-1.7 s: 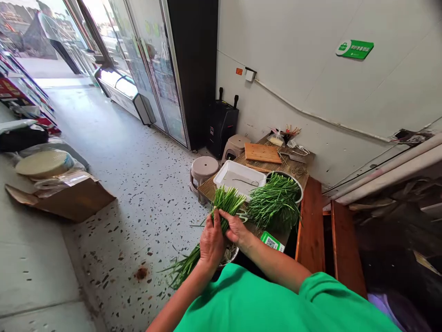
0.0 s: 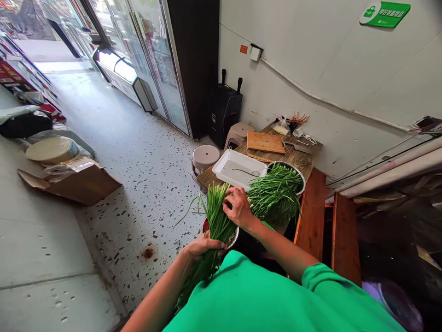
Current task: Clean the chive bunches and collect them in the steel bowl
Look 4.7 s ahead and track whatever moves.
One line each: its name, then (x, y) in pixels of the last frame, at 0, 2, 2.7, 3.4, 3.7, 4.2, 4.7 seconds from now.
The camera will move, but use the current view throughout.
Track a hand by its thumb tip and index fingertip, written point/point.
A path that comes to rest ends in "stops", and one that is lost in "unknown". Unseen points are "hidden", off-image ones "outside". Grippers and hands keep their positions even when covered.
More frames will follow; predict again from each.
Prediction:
bunch of green chives: (215, 231) (199, 231) (195, 227) (272, 160) (287, 172) hidden hidden
left hand: (226, 246)/(226, 247) (206, 240)/(208, 241) (207, 237)/(206, 238) (281, 159)/(282, 147) (294, 171)/(294, 161) (296, 159)/(290, 152) (295, 165)/(288, 160)

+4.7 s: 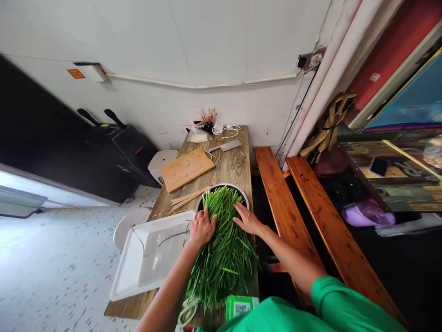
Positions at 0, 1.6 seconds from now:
left hand: (216, 215)/(208, 207) (161, 322)/(155, 322)
right hand: (233, 219)/(232, 206) (287, 307)/(295, 321)

